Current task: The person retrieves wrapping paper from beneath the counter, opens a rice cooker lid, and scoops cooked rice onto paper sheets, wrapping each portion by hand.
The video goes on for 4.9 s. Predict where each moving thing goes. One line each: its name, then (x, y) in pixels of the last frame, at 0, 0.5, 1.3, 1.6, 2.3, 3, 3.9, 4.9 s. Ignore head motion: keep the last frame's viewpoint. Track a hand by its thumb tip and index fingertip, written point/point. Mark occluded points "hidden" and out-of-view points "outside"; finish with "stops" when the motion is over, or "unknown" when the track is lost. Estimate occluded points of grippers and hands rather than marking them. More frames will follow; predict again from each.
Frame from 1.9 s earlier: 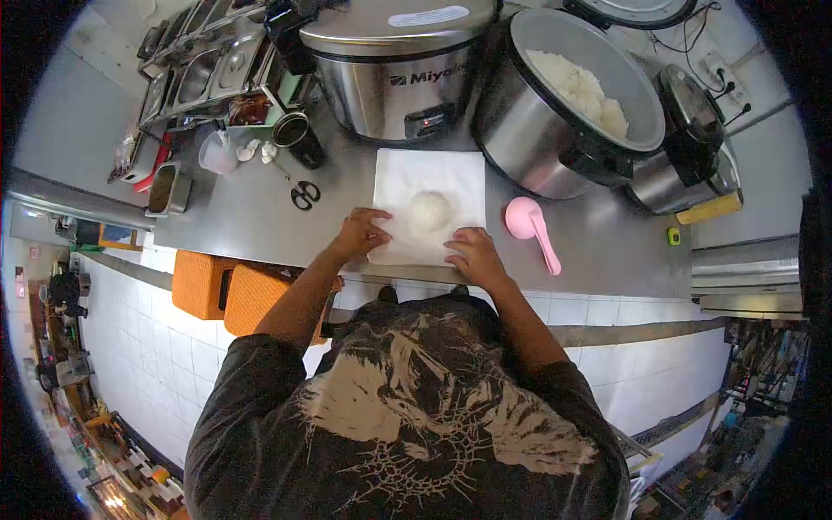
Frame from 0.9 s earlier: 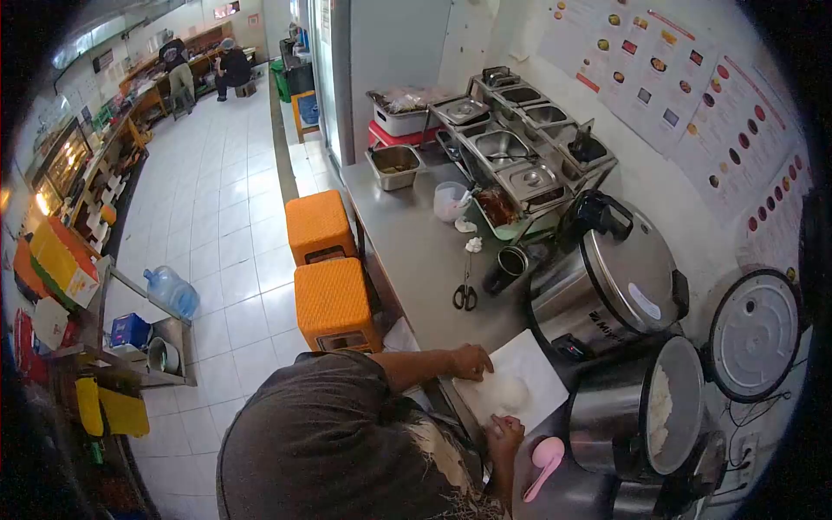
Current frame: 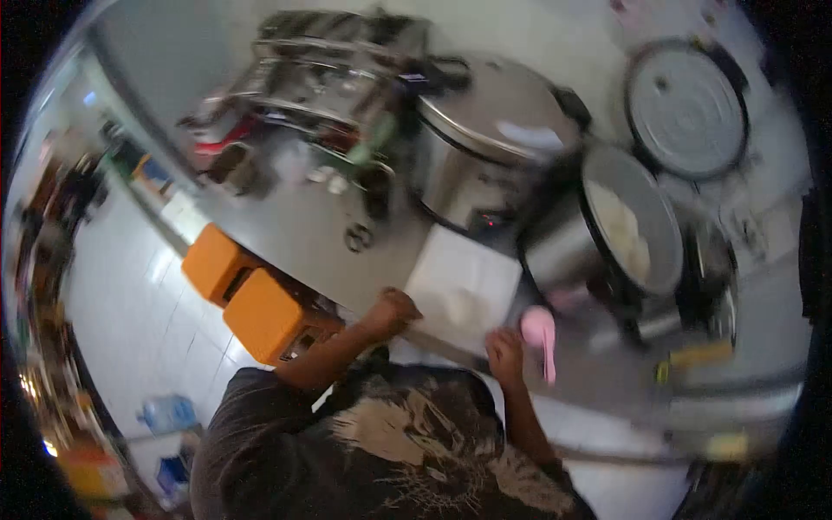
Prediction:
white paper rice wrapper: (459, 303) (460, 302) (461, 301) (458, 307) (455, 313) (460, 314) (458, 308) (468, 334)
left hand: (407, 323)/(417, 318) (424, 297)/(418, 296) (448, 266)/(449, 257) (434, 318)/(435, 313) (440, 334)/(440, 306) (440, 314)/(441, 303) (439, 307)/(445, 296) (456, 332)/(470, 292)
right hand: (490, 343)/(490, 338) (496, 315)/(504, 312) (458, 336)/(465, 312) (479, 312)/(467, 296) (454, 347)/(478, 315) (477, 322)/(479, 314) (475, 314)/(479, 304) (483, 332)/(474, 311)

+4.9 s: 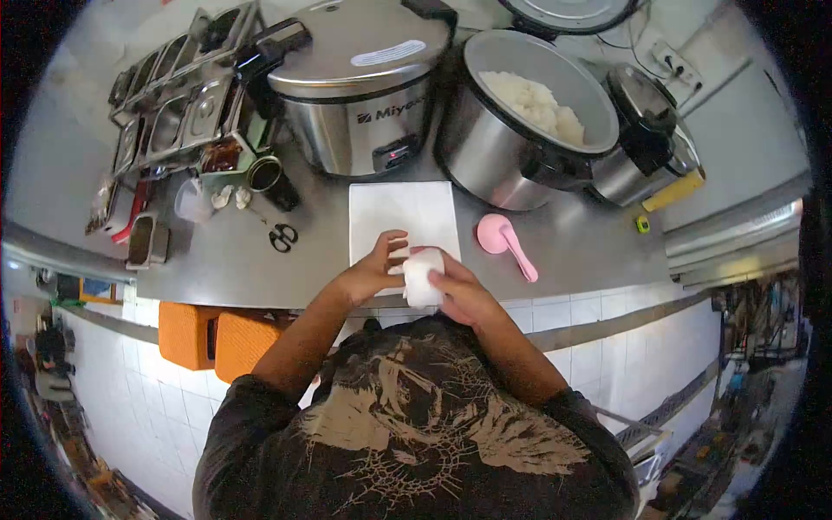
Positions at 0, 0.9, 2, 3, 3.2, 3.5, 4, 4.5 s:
pink plastic scoop: (501, 239) (501, 239) (540, 127) (577, 112) (575, 106) (596, 111) (601, 103) (603, 103)
white rice paddle: hidden (582, 112) (507, 69) (593, 84) (583, 75) (606, 91) (593, 59) (605, 91)
white paper rice wrapper: (422, 277) (560, 193) (564, 200) stops
left hand: (409, 282)/(404, 234) (553, 175)/(557, 166) (475, 92)/(467, 94) (570, 101)/(580, 89) (560, 84)/(569, 79) (587, 105)/(593, 98) (564, 68)/(578, 66) (586, 111)/(595, 102)
right hand: (431, 271)/(414, 253) (571, 186)/(581, 188) (567, 127)/(566, 122) (593, 130)/(584, 132) (596, 131)/(587, 134) (611, 132)/(604, 137) (621, 136)/(618, 146) (623, 133)/(618, 143)

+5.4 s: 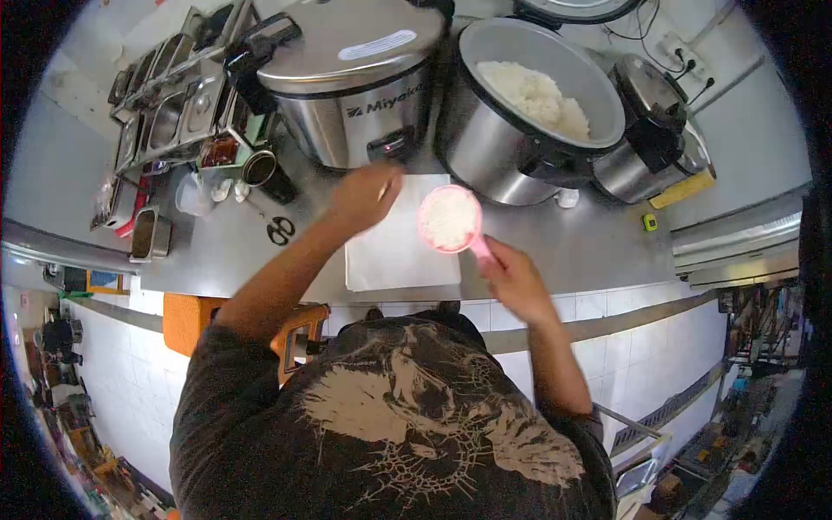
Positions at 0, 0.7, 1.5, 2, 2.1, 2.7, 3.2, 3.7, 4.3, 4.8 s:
pink plastic scoop: (454, 224) (401, 236) (501, 237) stops
left hand: (400, 188)/(397, 178) (360, 270)/(369, 258) (367, 275)/(365, 254) (352, 263)/(352, 274) (353, 266)/(350, 274) (366, 214)/(360, 199) (370, 271)/(371, 268) (392, 289)/(377, 253) (381, 255)/(377, 244) (381, 278)/(381, 263)
right hand: (485, 261)/(482, 236) (430, 265)/(417, 239) (439, 266)/(436, 259) (435, 245)/(442, 237) (434, 242)/(442, 234) (395, 288)/(395, 258) (412, 251)/(397, 238) (411, 282)/(423, 248) (419, 248)/(418, 237) (423, 266)/(420, 255)

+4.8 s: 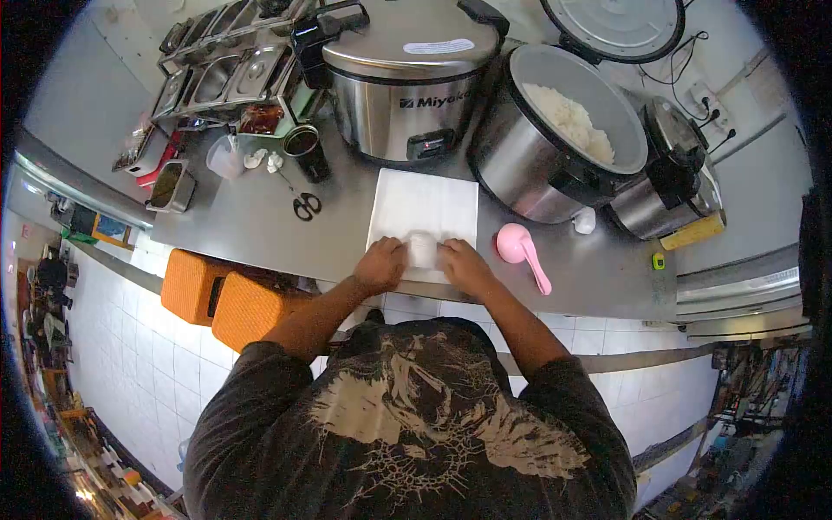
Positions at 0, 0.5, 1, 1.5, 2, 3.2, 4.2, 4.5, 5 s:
pink plastic scoop: (519, 250) (519, 250) (519, 250) (519, 250) (519, 250) (519, 250) (633, 116) (580, 131) (561, 136)
white rice paddle: hidden hidden hidden hidden hidden hidden hidden (553, 48) (545, 85)
white paper rice wrapper: (421, 250) (420, 245) (421, 263) (480, 271) (592, 254) (556, 238) stops
left hand: (399, 268)/(402, 253) (401, 246)/(402, 235) (409, 255)/(408, 246) (464, 262)/(469, 246) (484, 295)/(475, 289) (459, 265)/(455, 269) (553, 105)/(550, 104) (528, 64)/(518, 60) (534, 118)/(526, 123)
right hand: (442, 263)/(441, 252) (441, 251)/(443, 241) (437, 271)/(440, 254) (488, 272)/(484, 256) (590, 250)/(609, 245) (566, 227)/(577, 225) (665, 147)/(667, 128) (589, 135)/(595, 135) (590, 149)/(591, 149)

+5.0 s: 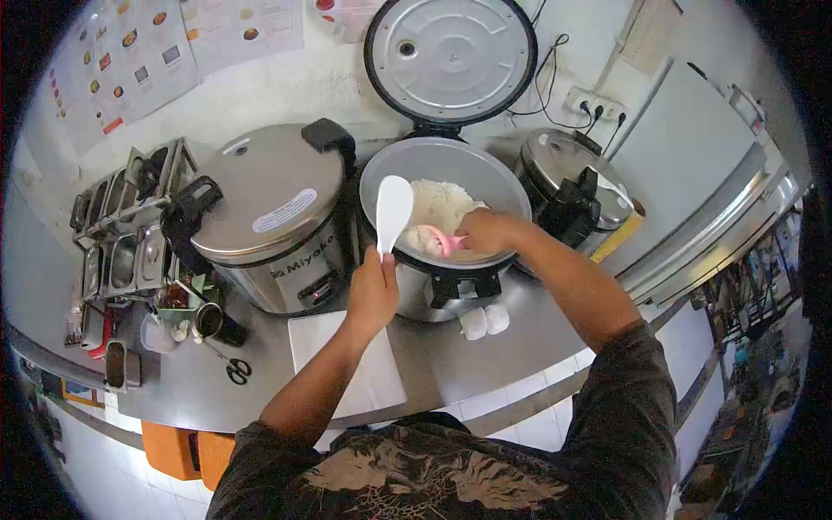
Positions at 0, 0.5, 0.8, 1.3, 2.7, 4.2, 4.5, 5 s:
pink plastic scoop: (434, 240) (487, 235) (489, 230) (487, 226) (338, 372) (425, 354) stops
white rice paddle: (391, 214) (474, 234) (483, 216) (482, 225) hidden hidden hidden hidden
white paper rice wrapper: (361, 370) (361, 370) (361, 370) (361, 370) (345, 361) (346, 373) stops
left hand: (388, 258)/(384, 263) (440, 263)/(457, 242) (456, 236)/(467, 223) (444, 246)/(465, 229) (312, 409)/(315, 397) (309, 400)/(308, 399) (308, 399)/(306, 405) (307, 348)/(301, 337)
right hand: (464, 248)/(467, 244) (503, 255)/(492, 258) (504, 262)/(491, 259) (503, 259)/(494, 250) (374, 390)/(356, 374) (387, 380)/(390, 378) (382, 371)/(390, 370) (346, 411)/(337, 390)

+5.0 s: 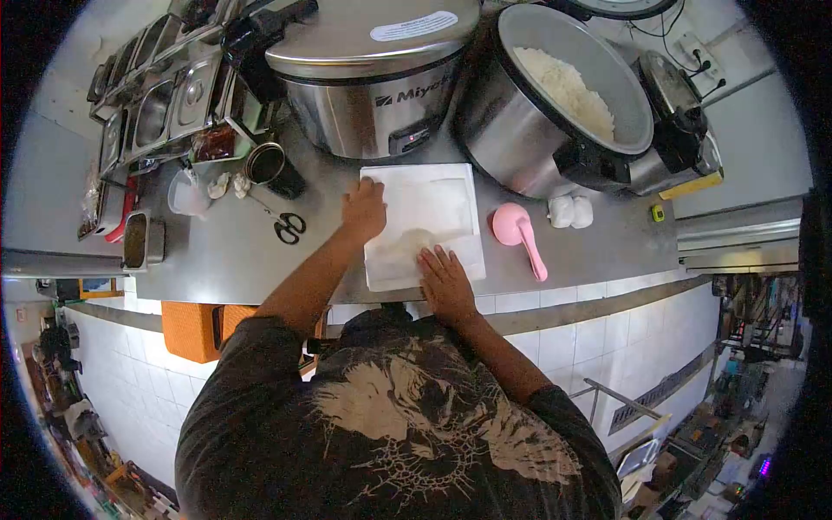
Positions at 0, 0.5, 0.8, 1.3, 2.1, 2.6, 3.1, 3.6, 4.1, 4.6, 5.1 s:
white paper rice wrapper: (416, 238) (413, 241) (421, 247) (420, 234) (414, 251) (421, 252) (419, 250) (420, 250) (417, 246) (419, 261) (440, 250)
left hand: (383, 203)/(377, 190) (392, 262)/(395, 259) (385, 271)/(390, 267) (375, 216)/(365, 208) (375, 258)/(379, 246) (416, 284)/(404, 249) (401, 266)/(398, 246) (402, 264)/(401, 252) (393, 258)/(395, 246) (405, 257)/(405, 250) (422, 249)/(422, 239)
right hand: (424, 283)/(420, 256) (429, 249)/(421, 223) (473, 231)/(463, 220) (462, 229)/(466, 214) (444, 248)/(426, 234) (433, 279)/(446, 243) (446, 264)/(442, 246) (445, 256)/(441, 248) (446, 257)/(444, 249) (441, 262)/(440, 252) (452, 253)/(453, 235)

